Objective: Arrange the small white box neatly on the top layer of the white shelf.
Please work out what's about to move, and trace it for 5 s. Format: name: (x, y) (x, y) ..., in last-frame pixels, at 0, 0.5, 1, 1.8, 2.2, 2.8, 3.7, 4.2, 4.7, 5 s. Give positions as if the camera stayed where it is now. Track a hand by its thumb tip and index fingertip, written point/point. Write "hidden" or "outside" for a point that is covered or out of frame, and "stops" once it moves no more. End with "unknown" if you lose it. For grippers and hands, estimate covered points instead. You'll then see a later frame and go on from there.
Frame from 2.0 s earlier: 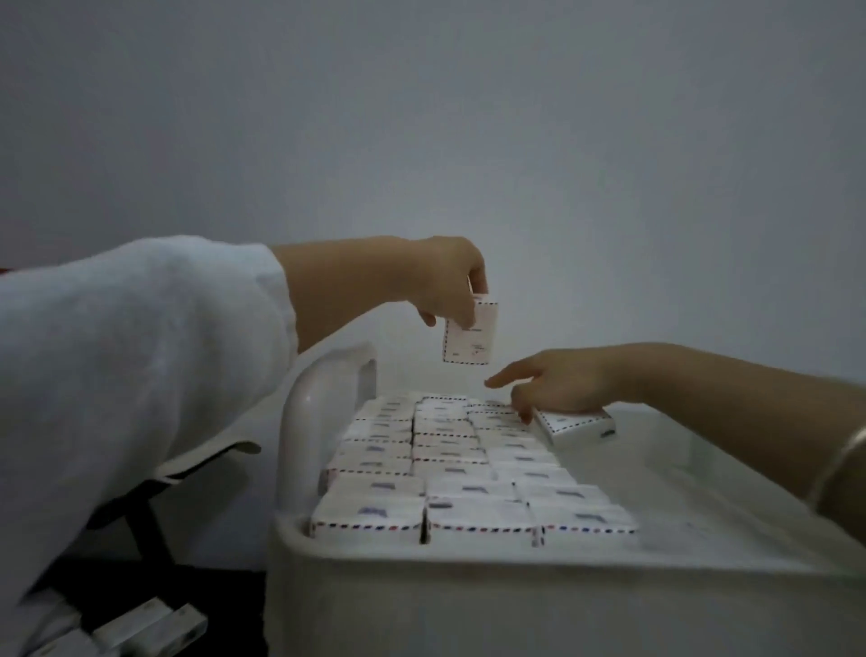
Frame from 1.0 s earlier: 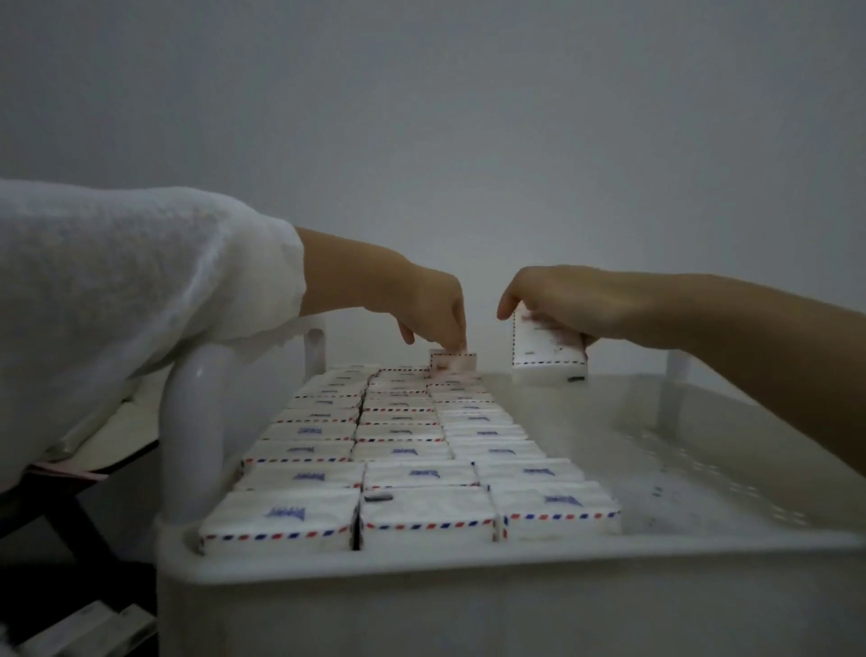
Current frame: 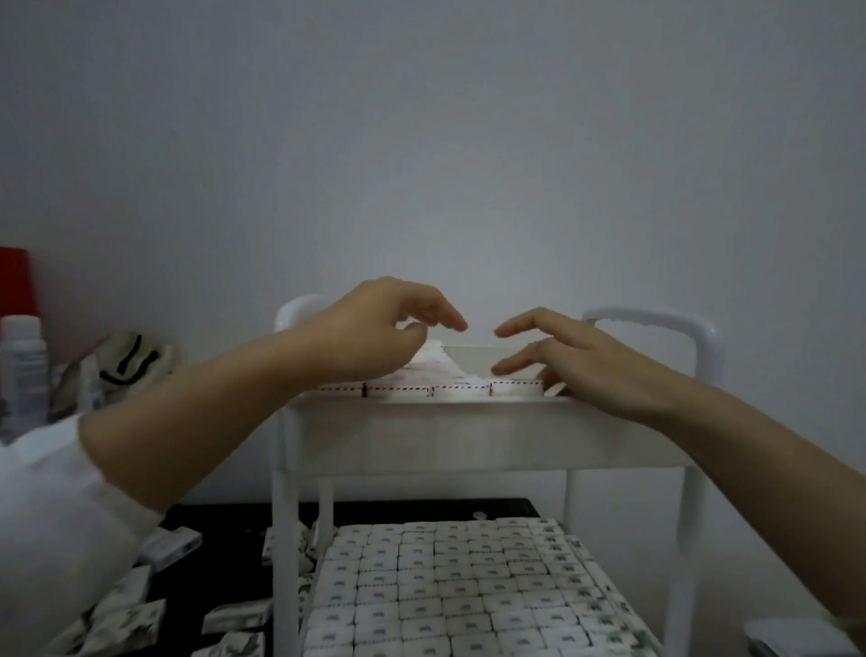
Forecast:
small white box with striped border: hidden hidden outside outside outside (149, 374) (502, 335) (510, 377) hidden hidden
small white box with striped border: hidden hidden outside outside outside (187, 403) (510, 378) (516, 383) hidden hidden
left hand: (421, 322)/(472, 324) (93, 535)/(145, 530) outside outside outside (70, 364)/(118, 301) (507, 320)/(515, 305) (487, 367)/(503, 371) (156, 387)/(197, 405) outside
right hand: (523, 350)/(488, 341) (228, 522)/(176, 516) outside outside outside (226, 371)/(156, 320) (521, 376)/(498, 372) (524, 350)/(492, 351) (194, 499)/(129, 520) (15, 594)/outside

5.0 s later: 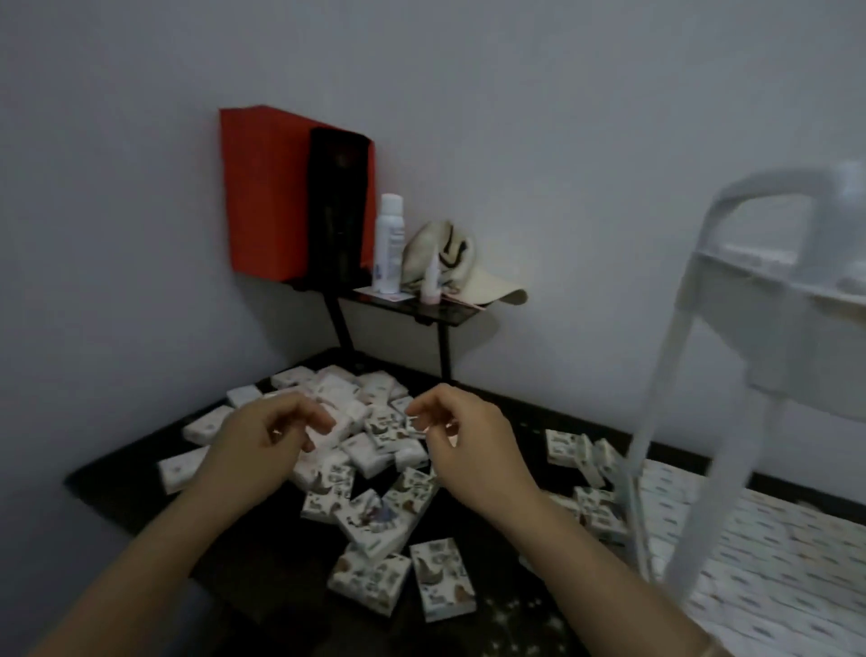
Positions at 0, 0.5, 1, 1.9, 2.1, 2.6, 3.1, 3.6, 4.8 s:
small white box with striped border: hidden (282, 420) (288, 408) (519, 322) (822, 192) outside outside outside hidden
small white box with striped border: hidden (333, 391) (337, 383) (626, 442) outside outside outside outside hidden
left hand: (297, 421)/(330, 430) (291, 413)/(298, 402) (295, 398)/(285, 384) (507, 297)/(517, 287) (774, 136)/outside outside outside outside (350, 434)/(361, 429)
right hand: (431, 420)/(406, 414) (347, 373)/(346, 362) (335, 380)/(330, 350) (630, 419)/(651, 381) outside outside outside outside (462, 435)/(458, 423)

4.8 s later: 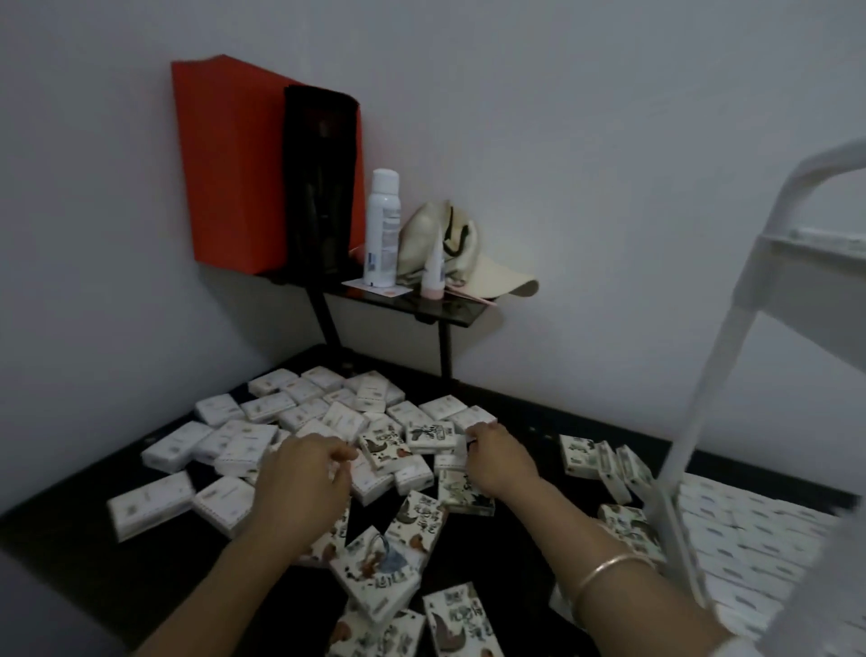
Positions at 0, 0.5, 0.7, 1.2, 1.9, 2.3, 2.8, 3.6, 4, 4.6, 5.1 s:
small white box with striped border: (365, 475) (366, 475) (376, 473) (430, 451) hidden outside outside outside hidden hidden hidden
small white box with striped border: (453, 454) (459, 456) (491, 457) (533, 467) outside outside outside outside hidden hidden hidden
left hand: (346, 455)/(359, 448) (385, 473)/(354, 442) (396, 484)/(364, 431) (439, 473)/(456, 395) unknown
right hand: (472, 447)/(466, 432) (452, 461)/(475, 432) (479, 458)/(491, 420) (533, 448)/(529, 419) unknown

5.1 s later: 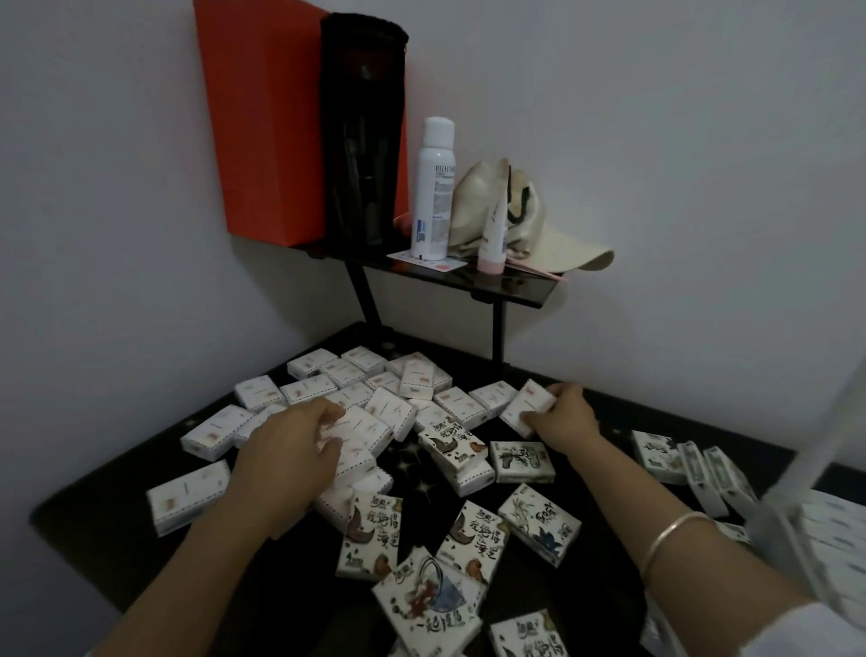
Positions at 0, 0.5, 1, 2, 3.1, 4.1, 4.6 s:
small white box with striped border: (355, 433) (360, 444) (592, 451) outside outside hidden hidden
small white box with striped border: (528, 406) (529, 414) hidden outside outside hidden hidden
small white box with striped border: hidden hidden hidden hidden hidden (390, 420) (384, 402)
left hand: (337, 434)/(344, 406) (375, 463)/(348, 411) (581, 468)/(633, 371) outside outside (287, 498)/(324, 490) (269, 439)/(261, 410)

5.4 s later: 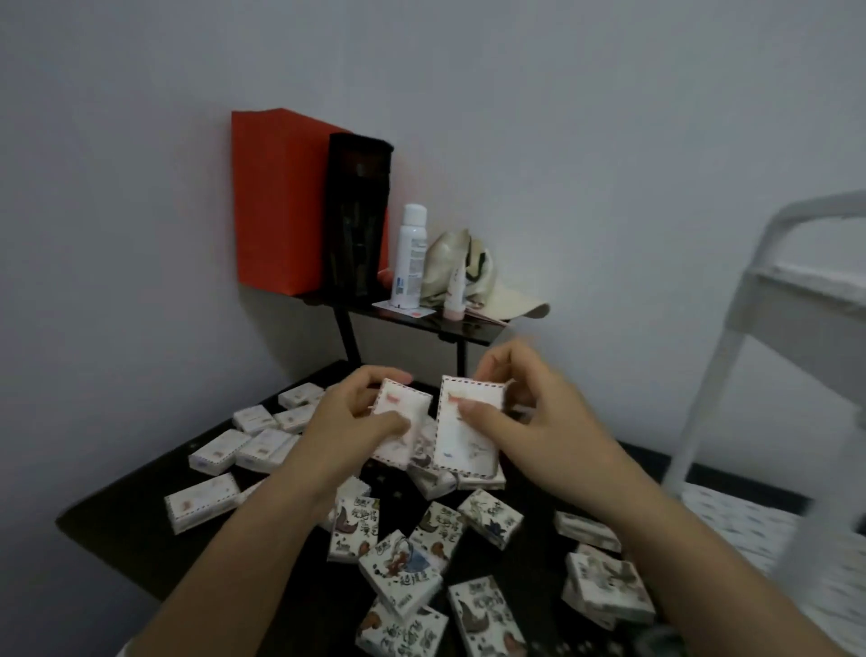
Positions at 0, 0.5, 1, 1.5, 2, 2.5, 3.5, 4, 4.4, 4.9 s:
small white box with striped border: (399, 423) outside outside outside outside outside hidden hidden hidden hidden
small white box with striped border: (468, 427) outside outside outside outside outside hidden hidden hidden hidden
small white box with striped border: hidden hidden hidden hidden hidden hidden hidden (345, 455) (345, 449) (387, 438)
left hand: (405, 420)/(415, 381) outside outside outside outside outside (641, 301)/(702, 303) (230, 552)/(261, 530) (279, 492)/(246, 449) (302, 502)/(289, 455)
right hand: (457, 397)/(473, 380) outside outside outside outside outside (772, 460)/(750, 450) (382, 474)/(353, 446) (351, 461)/(340, 429) (390, 427)/(380, 405)

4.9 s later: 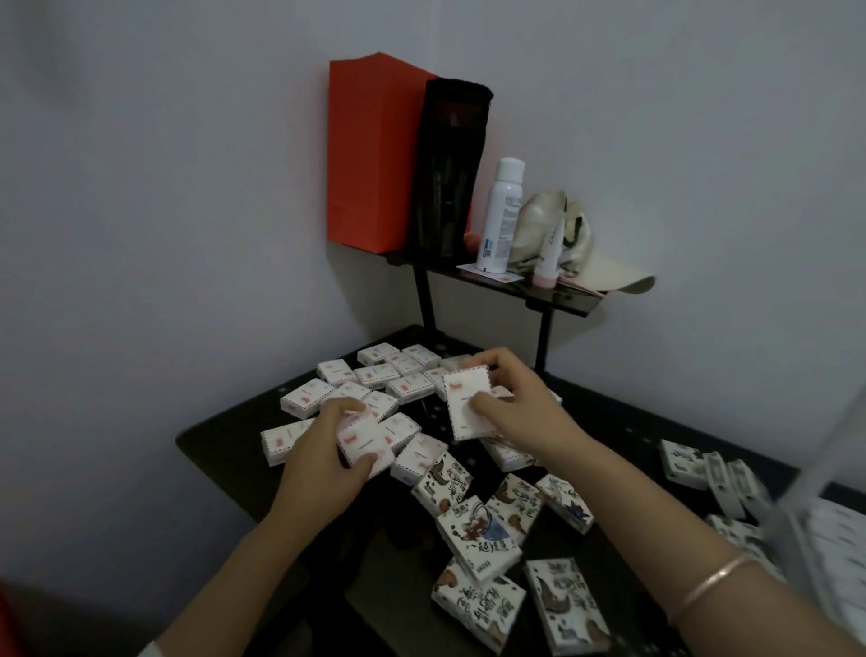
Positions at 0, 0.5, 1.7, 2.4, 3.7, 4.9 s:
small white box with striped border: (364, 442) (835, 385) hidden hidden hidden hidden
small white box with striped border: (398, 431) hidden hidden hidden (384, 451) hidden
left hand: (379, 454)/(370, 408) (837, 357)/outside unknown
right hand: (471, 392)/(463, 369) outside unknown

